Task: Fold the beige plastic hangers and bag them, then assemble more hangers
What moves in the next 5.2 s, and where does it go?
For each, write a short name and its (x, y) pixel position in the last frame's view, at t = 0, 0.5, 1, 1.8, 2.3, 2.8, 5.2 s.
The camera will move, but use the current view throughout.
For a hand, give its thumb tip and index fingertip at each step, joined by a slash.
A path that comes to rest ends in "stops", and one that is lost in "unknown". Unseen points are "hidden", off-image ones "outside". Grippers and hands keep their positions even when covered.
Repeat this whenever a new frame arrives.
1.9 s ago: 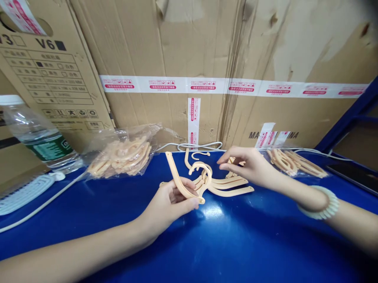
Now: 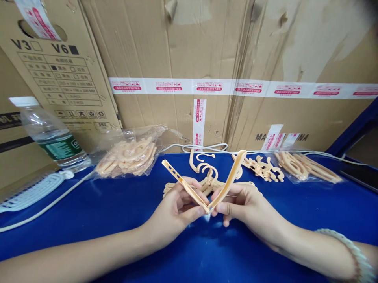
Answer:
beige hanger arm with hook: (187, 187) (188, 189) (187, 192) (191, 178) (192, 203) (192, 207) (192, 201)
beige plastic hanger arm: (229, 182) (230, 184) (231, 187) (249, 172) (240, 200) (239, 205) (241, 204)
left hand: (211, 209)/(200, 191) (212, 212)/(204, 202) (213, 216)/(204, 204) (182, 176)/(177, 173) (174, 197)/(173, 198) (174, 201)/(174, 204) (186, 196)/(188, 201)
right hand: (214, 213)/(212, 203) (213, 217)/(213, 207) (210, 223)/(213, 212) (261, 175)/(251, 173) (250, 194)/(253, 196) (250, 198)/(258, 203) unknown

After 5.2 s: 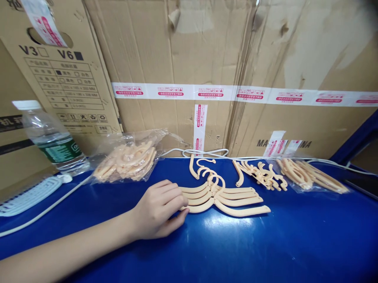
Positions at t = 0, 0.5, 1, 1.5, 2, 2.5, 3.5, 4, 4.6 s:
beige plastic hanger arm: (191, 167) (191, 167) (191, 167) (192, 167) (188, 166) (201, 170) (177, 206) (181, 213) (183, 212)
beige plastic hanger hook: (203, 160) (203, 160) (203, 160) (205, 160) (219, 141) (236, 167) (224, 185) (222, 186) (225, 191)
left hand: (186, 205)/(187, 211) (185, 205)/(186, 211) (182, 179)/(189, 178) (185, 177)/(197, 176) (190, 176)/(191, 180) (195, 195)/(197, 198) (199, 211)/(191, 219) (200, 218)/(197, 229) (205, 223)/(197, 233)

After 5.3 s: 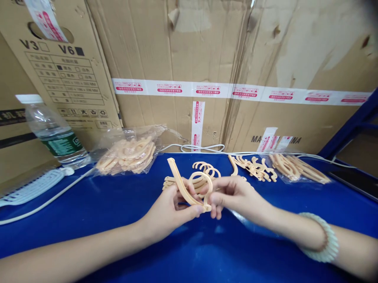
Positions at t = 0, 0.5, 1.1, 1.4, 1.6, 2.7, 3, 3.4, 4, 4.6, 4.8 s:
beige hanger arm with hook: (189, 197) (189, 197) (189, 197) (189, 197) (189, 197) (189, 197) (189, 197) (189, 197) (189, 197) (200, 196) (200, 185)
beige plastic hanger arm: (241, 205) (241, 205) (241, 205) (241, 205) (241, 205) (241, 205) (241, 205) (241, 205) (241, 205) (229, 196) (223, 184)
beige plastic hanger arm: (182, 187) (180, 184) (178, 184) (177, 184) (177, 185) (180, 187) (172, 189) (182, 192) (189, 207) (200, 204) (199, 189)
beige plastic hanger hook: (207, 178) (198, 173) (196, 174) (196, 175) (197, 178) (207, 182) (208, 173) (227, 171) (214, 176) (210, 177) (206, 168)
beige plastic hanger arm: (234, 166) (231, 167) (212, 170) (210, 173) (215, 176) (216, 184) (224, 181) (246, 197) (236, 210) (226, 204) (220, 189)
bunch of beige plastic hangers: (207, 182) (207, 182) (207, 182) (207, 182) (207, 182) (207, 182) (207, 182) (207, 182) (207, 182) (207, 180) (205, 174)
left hand: (205, 209)/(193, 196) (204, 200)/(192, 190) (203, 201)/(190, 190) (202, 206)/(189, 193) (202, 207)/(187, 195) (204, 212)/(190, 197) (201, 202)/(184, 196) (191, 192)/(181, 192) (168, 203)/(164, 208) (200, 228)/(202, 188) (201, 208)/(199, 176)
right hand: (206, 196)/(204, 201) (235, 171)/(233, 174) (221, 168)/(212, 166) (209, 194)/(217, 187) (207, 203)/(219, 186) (202, 218)/(206, 205) (203, 208)/(208, 194) (248, 203)/(246, 196) (250, 213)/(251, 213) (226, 209)/(221, 180) (220, 192)/(217, 170)

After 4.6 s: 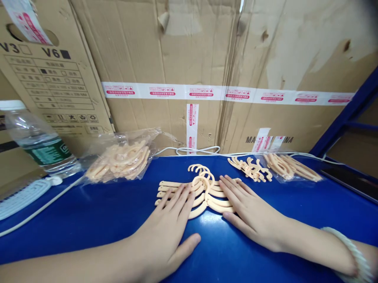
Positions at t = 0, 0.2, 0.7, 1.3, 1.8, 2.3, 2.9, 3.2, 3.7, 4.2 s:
beige hanger arm with hook: (195, 203) (195, 191) (193, 176) stops
beige plastic hanger arm: (223, 203) (217, 189) (211, 174) (221, 175) stops
beige plastic hanger arm: (195, 212) (194, 195) (192, 180) stops
beige plastic hanger hook: (205, 182) (201, 172) (201, 159) stops
beige plastic hanger arm: (222, 209) (215, 194) (210, 177) (220, 180) stops
bunch of beige plastic hangers: (202, 185) (201, 178) (200, 166) stops
left hand: (196, 236)/(198, 194) (197, 214)/(195, 181) (199, 193)/(194, 168) (184, 200)/(195, 182) (180, 196)/(192, 189) (179, 196)/(190, 191) (180, 196)/(188, 189) (180, 196)/(189, 188) (178, 194)/(186, 184) (177, 189)/(183, 184)
right hand: (223, 213)/(217, 183) (216, 196)/(213, 174) (212, 180)/(210, 164) (225, 188)/(214, 178) (231, 189)/(224, 193) stops

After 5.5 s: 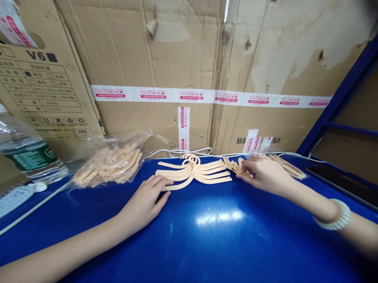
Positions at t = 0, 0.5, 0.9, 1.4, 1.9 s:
beige plastic hanger arm: (178, 186) (177, 189) (178, 189) (177, 188) (185, 65)
beige plastic hanger hook: (193, 163) (193, 164) (194, 162) (195, 160) (200, 102)
beige plastic hanger hook: (242, 164) (248, 163) (244, 156) (246, 152) (249, 101)
left hand: (168, 191)/(175, 187) (169, 190)/(174, 194) (168, 187)/(171, 192) (167, 189)/(172, 189) (172, 115)/(177, 122)
right hand: (240, 171)/(247, 173) (251, 162)/(255, 167) (257, 151)/(252, 158) (236, 170)/(240, 168) (236, 105)/(236, 114)

